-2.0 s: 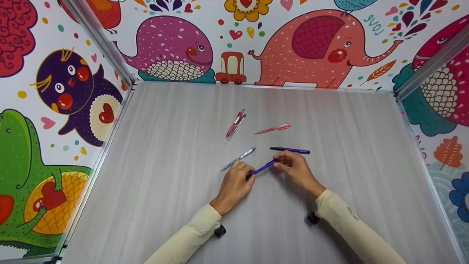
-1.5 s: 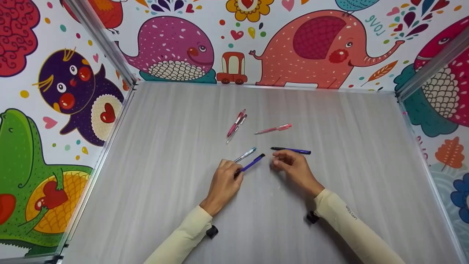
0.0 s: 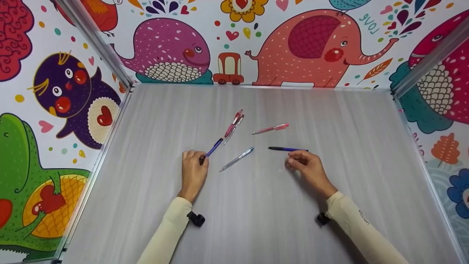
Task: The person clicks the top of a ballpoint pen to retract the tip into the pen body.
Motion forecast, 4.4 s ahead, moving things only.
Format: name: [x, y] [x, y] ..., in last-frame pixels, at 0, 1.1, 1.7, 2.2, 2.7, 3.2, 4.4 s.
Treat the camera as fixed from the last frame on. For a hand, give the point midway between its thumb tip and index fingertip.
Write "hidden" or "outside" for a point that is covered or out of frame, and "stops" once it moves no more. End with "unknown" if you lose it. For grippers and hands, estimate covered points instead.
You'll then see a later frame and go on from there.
left hand: [206, 159] [245, 155] [262, 154] [268, 154] [274, 152] [279, 152] [281, 152]
right hand: [288, 162] [301, 154] [307, 154] [310, 154] [307, 154] stops

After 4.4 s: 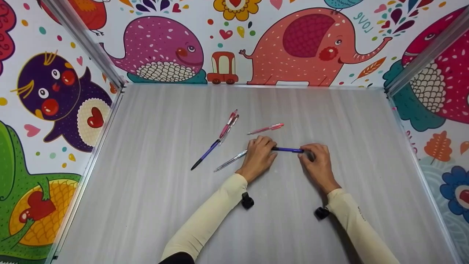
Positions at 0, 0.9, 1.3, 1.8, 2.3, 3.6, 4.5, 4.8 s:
blue and black ballpoint pen: [285, 150] [285, 153] [283, 158] [281, 164] [281, 167] [281, 176] [278, 178] [277, 180]
left hand: [277, 152] [276, 156] [273, 162] [270, 168] [271, 175] [280, 188] [279, 191] [279, 192]
right hand: [299, 155] [298, 157] [296, 163] [294, 169] [295, 167] [288, 163] [279, 166] [278, 167]

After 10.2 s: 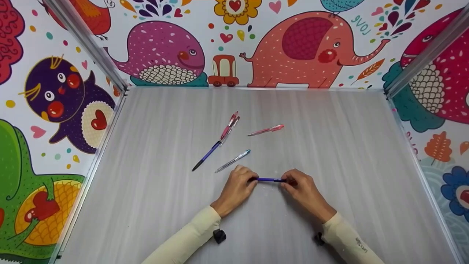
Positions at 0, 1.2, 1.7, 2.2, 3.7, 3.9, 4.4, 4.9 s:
left hand: [258, 183] [261, 184] [261, 184] [262, 184] [256, 168] [258, 165] [260, 153] [259, 144]
right hand: [282, 186] [285, 187] [284, 187] [284, 186] [289, 168] [290, 163] [292, 152] [293, 147]

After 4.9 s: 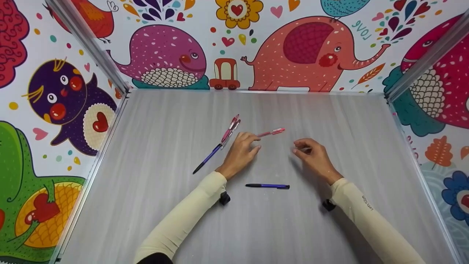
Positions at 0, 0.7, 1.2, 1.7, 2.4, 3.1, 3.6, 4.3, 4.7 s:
light pink ballpoint pen: [267, 133] [267, 133] [267, 133] [268, 133] [270, 134] [279, 136] [286, 141] [297, 149] [300, 151]
left hand: [260, 147] [264, 141] [263, 136] [264, 136] [266, 137] [271, 141] [278, 148] [289, 157] [292, 162]
right hand: [294, 151] [292, 143] [294, 141] [296, 143] [295, 142] [297, 141] [302, 144] [309, 149] [309, 148]

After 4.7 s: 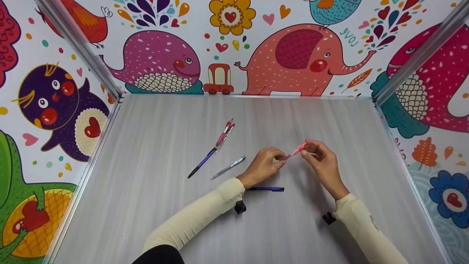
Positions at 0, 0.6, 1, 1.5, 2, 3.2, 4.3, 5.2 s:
light pink ballpoint pen: [293, 153] [293, 158] [290, 162] [288, 168] [286, 170] [286, 178] [286, 184] [288, 184]
left hand: [286, 164] [288, 171] [288, 174] [288, 178] [286, 181] [287, 190] [286, 195] [288, 194]
right hand: [302, 151] [298, 153] [295, 154] [292, 156] [289, 159] [286, 169] [285, 175] [287, 175]

